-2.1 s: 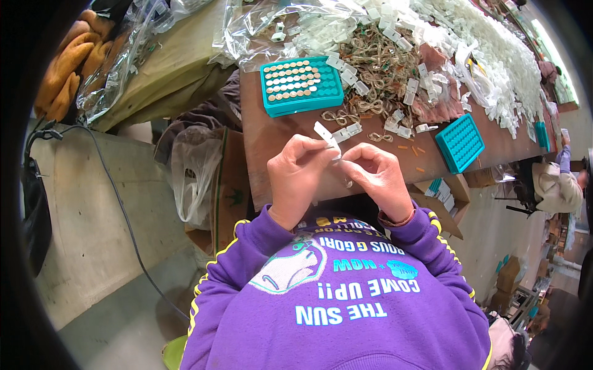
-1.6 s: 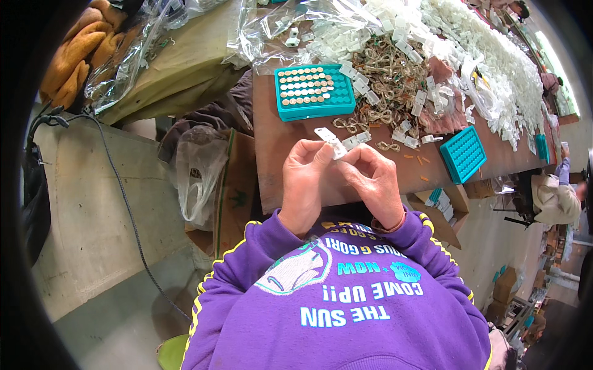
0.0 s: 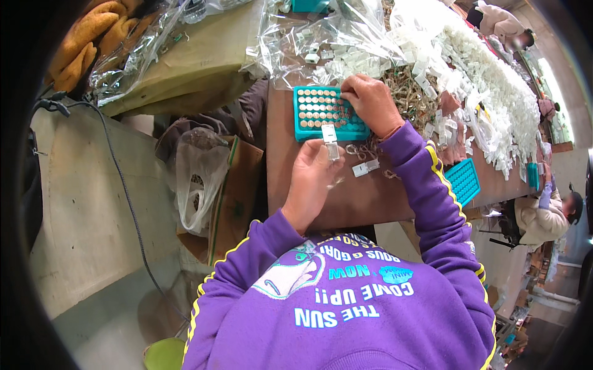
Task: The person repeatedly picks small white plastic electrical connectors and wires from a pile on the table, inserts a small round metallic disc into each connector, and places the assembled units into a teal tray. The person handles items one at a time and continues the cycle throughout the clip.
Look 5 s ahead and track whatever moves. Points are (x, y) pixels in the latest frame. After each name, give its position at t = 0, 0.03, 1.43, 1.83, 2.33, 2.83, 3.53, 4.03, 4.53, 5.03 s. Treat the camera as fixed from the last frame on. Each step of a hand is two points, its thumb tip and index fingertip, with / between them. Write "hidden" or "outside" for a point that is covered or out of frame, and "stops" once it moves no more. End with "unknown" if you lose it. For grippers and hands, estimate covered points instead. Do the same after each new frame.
white plastic connector case: (330, 141) (330, 142) (334, 143) (335, 142) (340, 146) (335, 144) (353, 162) (354, 175) (365, 180) (352, 165)
coiled LED wire: (333, 182) (336, 181) (335, 188) (337, 185) (341, 192) (338, 191) (341, 197) (348, 197) (359, 205) (354, 193)
small round button cell: hidden hidden hidden (345, 107) (341, 150) hidden hidden hidden hidden hidden
left hand: (322, 145)/(328, 144) (322, 146)/(328, 145) (326, 150)/(331, 149) (326, 147)/(331, 146) (332, 151)/(335, 149) (328, 151)/(331, 150) (340, 158)/(356, 155) (341, 166)/(358, 162) (357, 181)/(364, 174) (341, 165)/(348, 157)
right hand: (344, 93)/(344, 88) (345, 92)/(346, 88) (346, 163)/(337, 151) (350, 108)/(351, 104) (349, 152)/(349, 145) (347, 159)/(344, 150) (353, 158)/(354, 143) (357, 184)/(357, 165) (366, 189)/(366, 176) (398, 196)/(403, 183)

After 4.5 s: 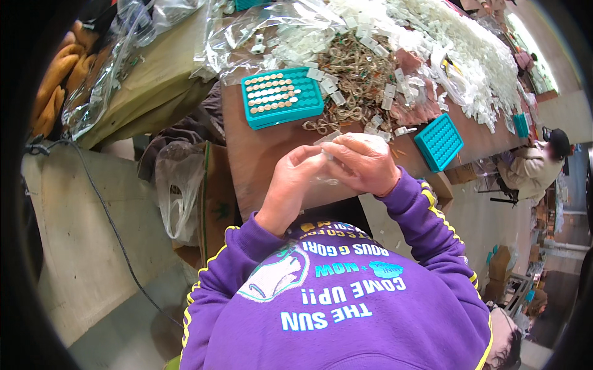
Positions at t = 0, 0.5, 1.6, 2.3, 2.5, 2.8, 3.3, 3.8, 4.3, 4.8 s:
white plastic connector case: (327, 153) (313, 142) (315, 137) (328, 145) (329, 146) (328, 146) (330, 149) (330, 149) hidden hidden
coiled LED wire: (326, 180) (321, 169) (320, 163) (316, 169) (316, 171) (315, 170) (317, 172) (317, 172) hidden hidden
clear plastic pull tab: hidden hidden (440, 96) (335, 134) (333, 135) (334, 135) hidden hidden hidden hidden
left hand: (319, 156)/(327, 148) (301, 144)/(308, 134) (301, 139)/(307, 128) (318, 140)/(328, 134) (322, 142)/(329, 136) (320, 141)/(328, 136) (323, 144)/(330, 138) (325, 150)/(332, 144) (309, 86)/(312, 65) (317, 83)/(317, 76)
right hand: (330, 162)/(325, 148) (370, 164)/(371, 149) (426, 106)/(425, 101) (341, 141)/(342, 136) (340, 143)/(340, 138) (341, 143)/(341, 136) (340, 146)/(340, 142) (340, 150)/(340, 140) (371, 164)/(372, 159) (381, 161)/(381, 156)

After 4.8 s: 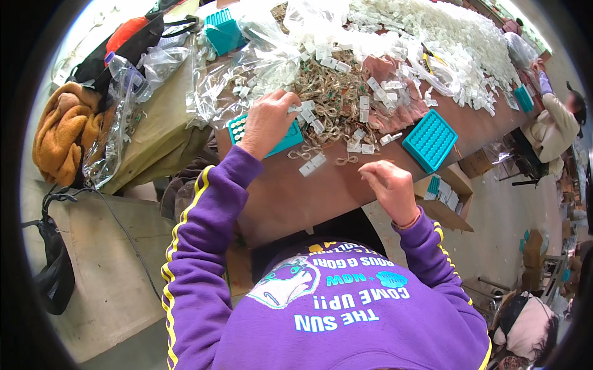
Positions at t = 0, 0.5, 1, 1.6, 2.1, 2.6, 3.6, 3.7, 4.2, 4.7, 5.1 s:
white plastic connector case: (296, 108) (301, 145) (298, 170) (304, 190) (306, 194) (273, 191) (281, 195) (281, 194) (286, 194) (281, 192) (283, 186)
coiled LED wire: hidden hidden (385, 129) (360, 159) (371, 161) (320, 200) (322, 202) (324, 207) (320, 220) (325, 193) (319, 197)
left hand: (295, 113)/(294, 106) (296, 149)/(290, 148) (291, 168)/(297, 155) (308, 178)/(316, 171) (315, 183)/(323, 179) (291, 177)/(301, 169) (303, 183)/(307, 174) (301, 184)/(309, 174) (306, 186)/(318, 179) (303, 183)/(304, 174) (288, 185)/(295, 172)
right hand: (367, 174)/(366, 169) (372, 138)/(375, 135) (394, 120)/(388, 121) (374, 148)/(368, 150) (373, 146)/(366, 150) (328, 196)/(323, 194) (314, 180)/(311, 179) (314, 182)/(313, 177) (325, 187)/(313, 181) (314, 193)/(311, 183) (312, 180)/(310, 178)

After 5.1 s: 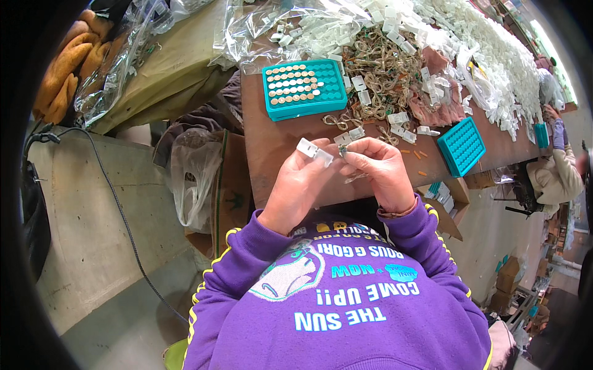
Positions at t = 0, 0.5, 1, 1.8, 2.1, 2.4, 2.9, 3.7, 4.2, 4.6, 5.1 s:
white plastic connector case: (315, 153) (323, 150) (336, 156) (323, 148) (321, 149) (317, 143) (293, 121) (286, 118) (285, 118) (286, 117) (292, 111)
coiled LED wire: (353, 174) (348, 182) (348, 202) (338, 184) (338, 182) hidden hidden hidden hidden hidden hidden
left hand: (322, 153)/(330, 140) (328, 166)/(318, 146) (335, 171)/(328, 164) (328, 165)/(319, 157) (323, 160)/(314, 156) (308, 149)/(313, 148) (289, 132)/(291, 131) (295, 136)/(294, 133) (294, 131)/(292, 126) (290, 130)/(295, 123) (301, 137)/(296, 116)
right hand: (350, 154)/(346, 151) (339, 163)/(331, 164) (338, 167)/(338, 171) (340, 174)/(340, 171) (338, 172)/(341, 167) (327, 170)/(330, 165) (328, 90)/(328, 88) (305, 76)/(307, 75) (301, 75)/(299, 75) (305, 91)/(309, 87) (302, 132)/(310, 127)

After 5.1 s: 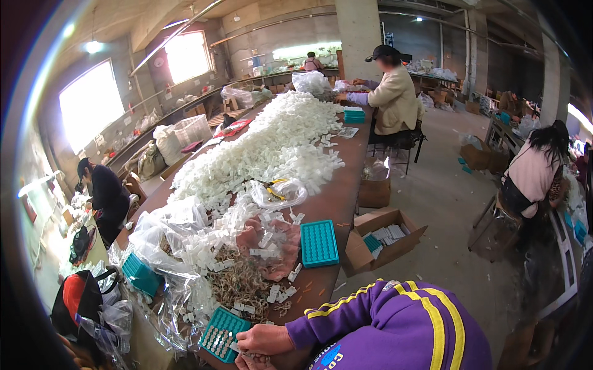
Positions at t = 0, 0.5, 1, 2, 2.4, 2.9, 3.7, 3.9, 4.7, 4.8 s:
white plastic connector case: (237, 348) (239, 348) (240, 347) (239, 349) (244, 353) (250, 357) (247, 347) stops
left hand: (257, 354)/(243, 347) (247, 353)/(247, 349) (254, 352)/(248, 347) (243, 358)/(243, 350) (251, 357)/(246, 349) (252, 359)/(250, 353) (246, 354)/(249, 350) stops
right hand: (251, 353)/(251, 347) (251, 354)/(252, 350) (251, 352)/(253, 349) (251, 352)/(248, 350) (250, 357)/(248, 354) (249, 356)/(246, 353) (252, 321)/(246, 319) (230, 321)/(227, 320) (228, 320)/(226, 315) (234, 327)/(232, 323)

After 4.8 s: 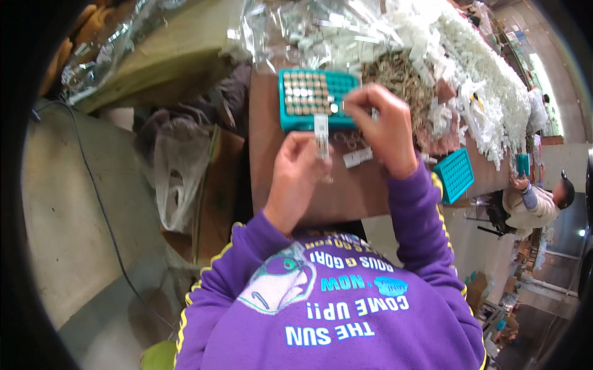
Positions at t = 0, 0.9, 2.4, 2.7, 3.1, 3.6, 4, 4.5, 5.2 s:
white plastic connector case: (322, 135) (329, 138) (343, 163) (337, 159) (337, 162) (335, 161) (340, 160) (344, 160) (347, 166)
coiled LED wire: (325, 178) (325, 186) (342, 192) (347, 186) (345, 191) (342, 189) (350, 189) (344, 191) (341, 198)
left hand: (311, 140)/(316, 140) (315, 146)/(319, 145) (327, 158)/(338, 151) (329, 158)/(333, 149) (325, 161)/(330, 151) (325, 158)/(331, 148) (330, 160)/(335, 152) (331, 156)/(339, 150) (339, 159)/(347, 153)
right hand: (347, 110)/(352, 105) (337, 164)/(332, 149) (350, 180)/(357, 162) (407, 184)/(410, 176) (444, 157)/(445, 152) (433, 149)/(433, 144) (439, 148)/(440, 144) (394, 163)/(390, 158) (357, 165)/(360, 161)

